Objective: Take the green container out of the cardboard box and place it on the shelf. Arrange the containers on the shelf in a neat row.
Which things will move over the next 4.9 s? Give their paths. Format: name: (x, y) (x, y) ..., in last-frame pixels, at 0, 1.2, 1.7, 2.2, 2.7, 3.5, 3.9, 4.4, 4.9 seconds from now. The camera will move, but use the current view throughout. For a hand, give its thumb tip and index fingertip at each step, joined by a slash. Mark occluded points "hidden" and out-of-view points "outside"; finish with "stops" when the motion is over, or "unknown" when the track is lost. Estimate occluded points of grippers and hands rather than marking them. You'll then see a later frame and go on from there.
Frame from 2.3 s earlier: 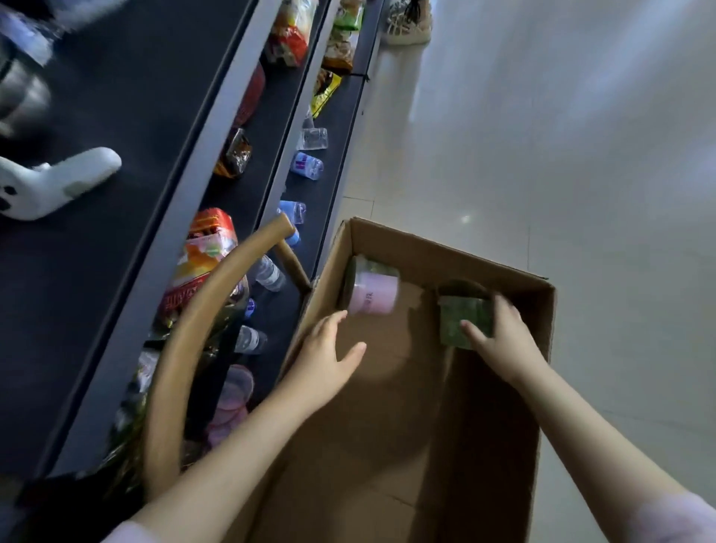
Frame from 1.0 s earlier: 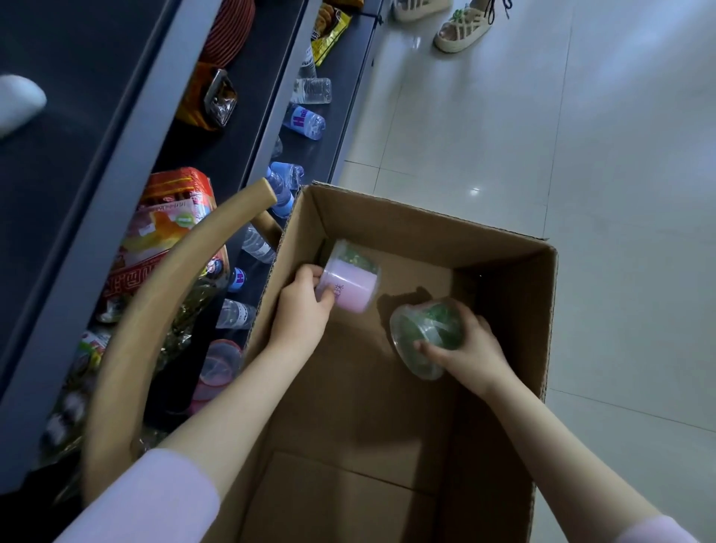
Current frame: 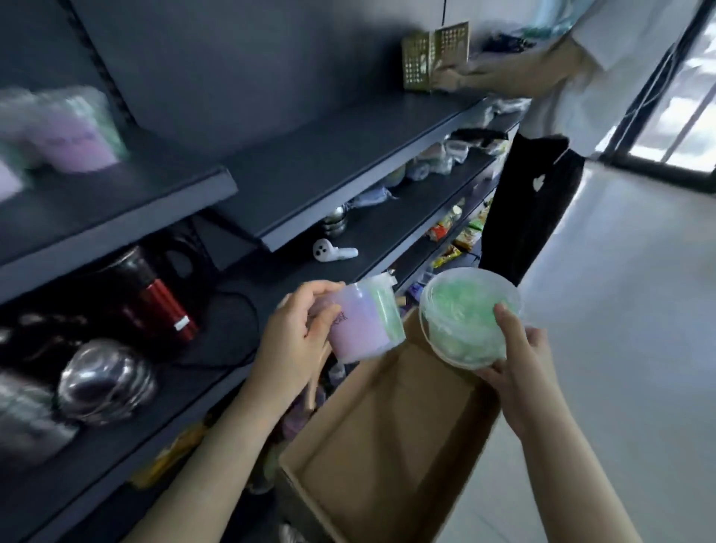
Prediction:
green pod tub with pink label: (364, 320) outside outside outside outside outside stops
green pod tub with pink label: (468, 318) outside (67, 185) (42, 173) (39, 176) (51, 170) (33, 168) (39, 166) (39, 166)
left hand: (336, 307)/(342, 289) outside outside outside outside outside outside outside unknown
right hand: (496, 304)/(493, 318) outside outside/(57, 149) outside/(45, 132) (13, 191)/(20, 132) outside outside outside unknown

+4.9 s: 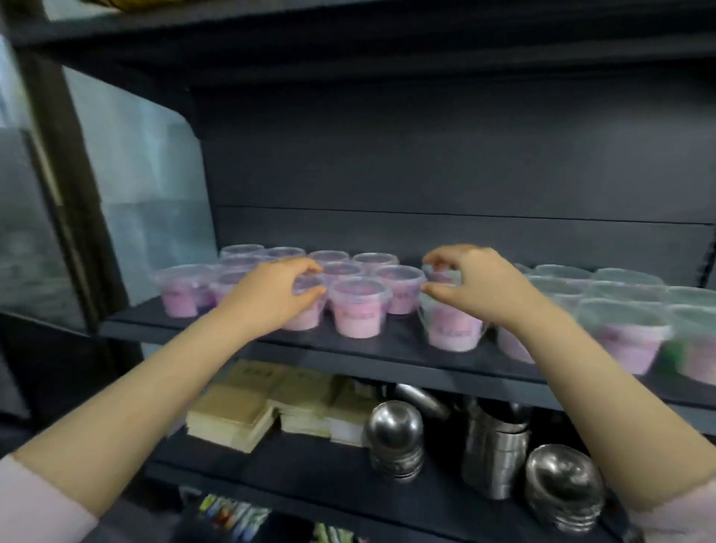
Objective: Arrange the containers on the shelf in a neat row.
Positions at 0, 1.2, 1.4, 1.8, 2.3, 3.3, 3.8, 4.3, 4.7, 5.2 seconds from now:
pink pod tub: (185, 290) (164, 283) (144, 281) (116, 283) (113, 282) (139, 286) (146, 288) (156, 291) stops
pink pod tub: (232, 287) (232, 287) (232, 287) (232, 287) (232, 287) (232, 287) (232, 287) (232, 287) (232, 295) (215, 300)
pink pod tub: (241, 264) (212, 263) (209, 268) (174, 268) (178, 261) (179, 259) (191, 262) (202, 264) (189, 260) (204, 259)
left hand: (322, 291)/(321, 271) (162, 289)/(183, 268) (141, 289)/(170, 269) (114, 290)/(148, 270) (110, 285)/(147, 271) (157, 236)/(183, 244) (168, 245)/(191, 260) (173, 254)/(195, 254) (169, 254)/(194, 250) (192, 269)/(213, 261)
right hand: (422, 283)/(422, 261) (215, 266)/(222, 263) (220, 265)/(221, 266) (196, 272)/(185, 265) (199, 269)/(194, 262) (151, 271)/(171, 254) (147, 287)/(160, 278) (162, 288)/(164, 277) (205, 273)/(209, 269) (170, 282)/(197, 281)

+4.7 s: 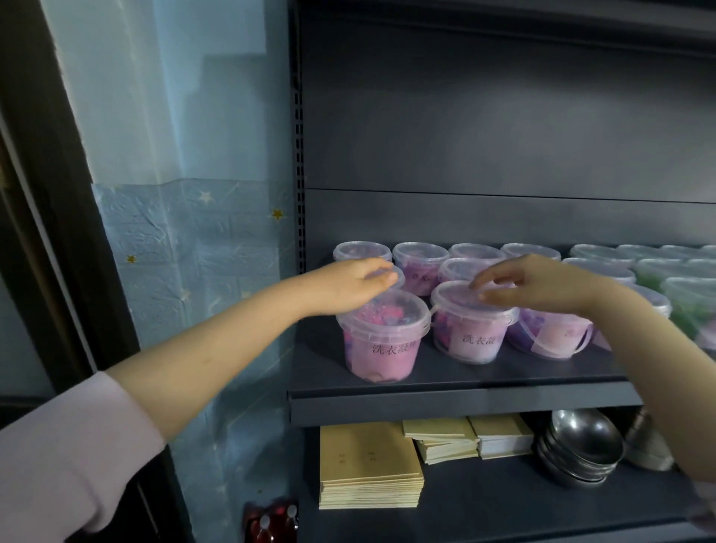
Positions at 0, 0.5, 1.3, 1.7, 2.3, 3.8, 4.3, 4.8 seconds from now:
pink pod tub: (472, 321) (472, 334) (475, 336) (475, 336) (475, 336) (475, 336) (475, 336) (470, 333)
pink pod tub: (468, 270) (468, 270) (469, 276) (435, 278) stops
pink pod tub: (420, 266) (420, 266) (420, 266) (420, 266) (420, 266) (415, 253) stops
left hand: (395, 273)/(394, 263) (410, 292)/(398, 274) (407, 283)/(395, 269) stops
right hand: (475, 298)/(463, 291) (481, 324)/(464, 312) (467, 263)/(463, 274) (434, 263)/(423, 279) (437, 263)/(432, 288) (436, 245)/(426, 272) (460, 278)/(440, 284) (479, 327)/(451, 305)

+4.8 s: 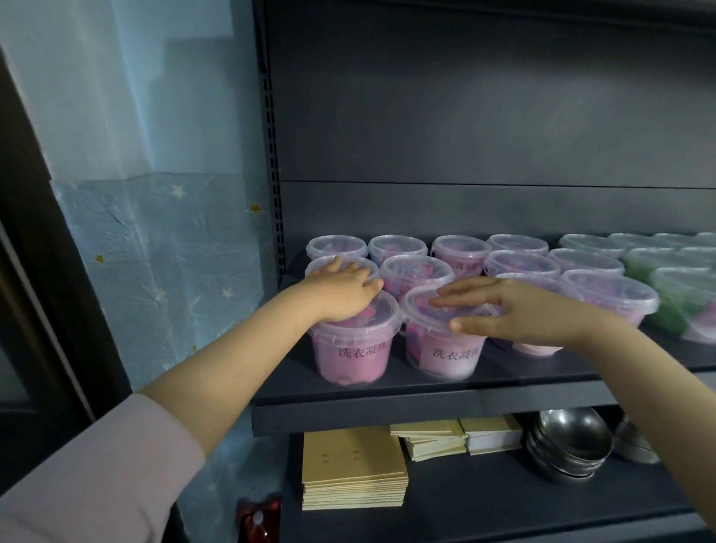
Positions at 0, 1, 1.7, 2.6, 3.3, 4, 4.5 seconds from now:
pink pod tub: (446, 331) (449, 333) (464, 329) stops
pink pod tub: (530, 330) (530, 330) (528, 314) (534, 329) stops
pink pod tub: (522, 265) (522, 265) (522, 265) (522, 265) (527, 271) (482, 274) (486, 270)
left hand: (380, 278)/(370, 262) (389, 276)/(379, 262) (505, 302)/(471, 276) (491, 299)/(468, 284) (473, 258)/(459, 238) (469, 282)/(448, 259) (469, 282)/(448, 260)
right hand: (450, 327)/(424, 303) (456, 322)/(433, 290) (562, 312)/(540, 295) (563, 330)/(545, 313) (546, 256)/(529, 254) (504, 276)/(503, 294) (471, 250)/(461, 245)

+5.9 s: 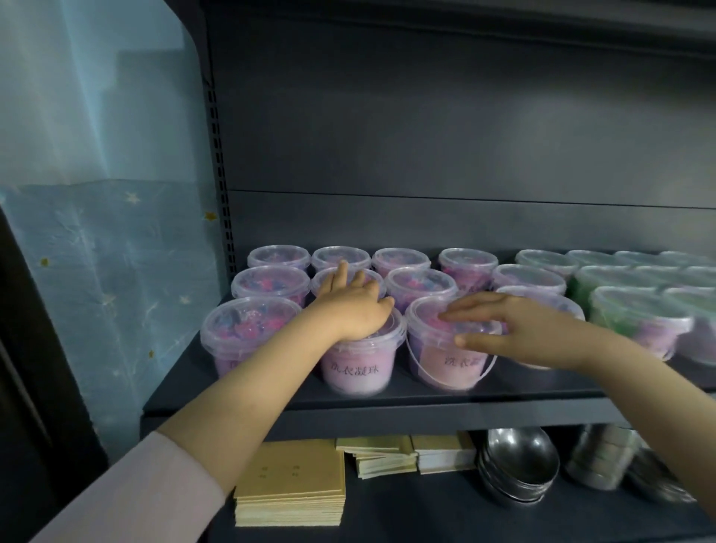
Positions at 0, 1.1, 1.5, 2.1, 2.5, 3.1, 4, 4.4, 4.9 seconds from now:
pink pod tub: (451, 343) (469, 352) (469, 341) stops
pink pod tub: (543, 319) (553, 346) (549, 346) (542, 347) stops
pink pod tub: (528, 279) (528, 279) (528, 279) (534, 288) (525, 287) (488, 282) stops
left hand: (390, 293)/(375, 272) (475, 309)/(454, 286) (480, 308)/(454, 287) (494, 279)/(477, 266) (487, 293)/(463, 276) (473, 292)/(456, 274) (472, 292)/(453, 275) (472, 290)/(454, 277) (494, 259)/(458, 233)
right hand: (454, 344)/(433, 321) (573, 339)/(551, 326) (573, 339)/(548, 326) (566, 267)/(543, 276) (546, 263)/(532, 282) (506, 246)/(487, 260) (488, 260)/(471, 274) (534, 289)/(512, 289) (593, 306)/(565, 281)

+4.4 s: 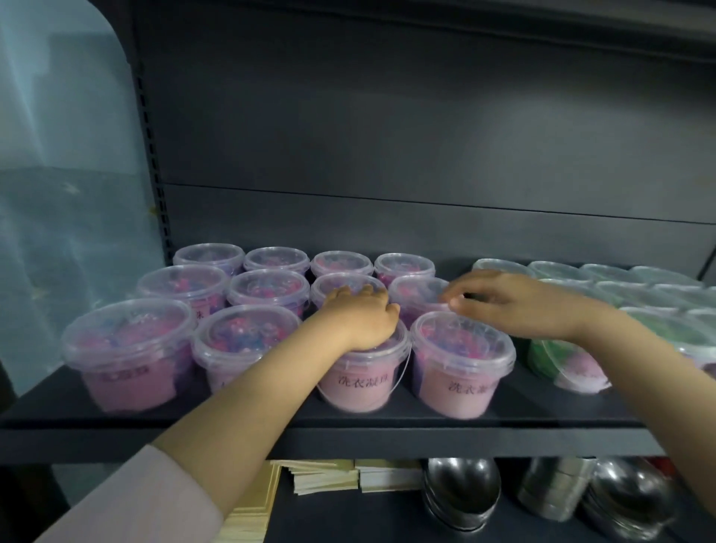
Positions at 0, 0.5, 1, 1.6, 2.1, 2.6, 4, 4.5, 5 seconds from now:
green pod tub with pink label: (571, 360) (571, 360) (585, 348) (550, 363) (546, 362) stops
green pod tub with pink label: (584, 297) (584, 297) (584, 297) (584, 297) (587, 312) (512, 300) (531, 300) stops
green pod tub with pink label: (501, 268) (501, 268) (501, 268) (501, 268) (501, 268) (501, 268) (474, 270) (497, 273) (497, 273)
left hand: (394, 301)/(384, 285) (408, 267)/(381, 237) (490, 304)/(466, 318) (481, 316)/(456, 295) (465, 295)/(453, 293) (464, 298)/(443, 285) (462, 298)/(443, 282) (458, 299)/(440, 287) (477, 282)/(466, 273)
right hand: (448, 303)/(433, 302) (503, 325)/(483, 295) (594, 347)/(576, 322) (586, 364)/(542, 333) (577, 293)/(562, 295) (501, 289)/(497, 312) (486, 258)/(471, 268) (562, 307)/(527, 308) (577, 346)/(544, 322)

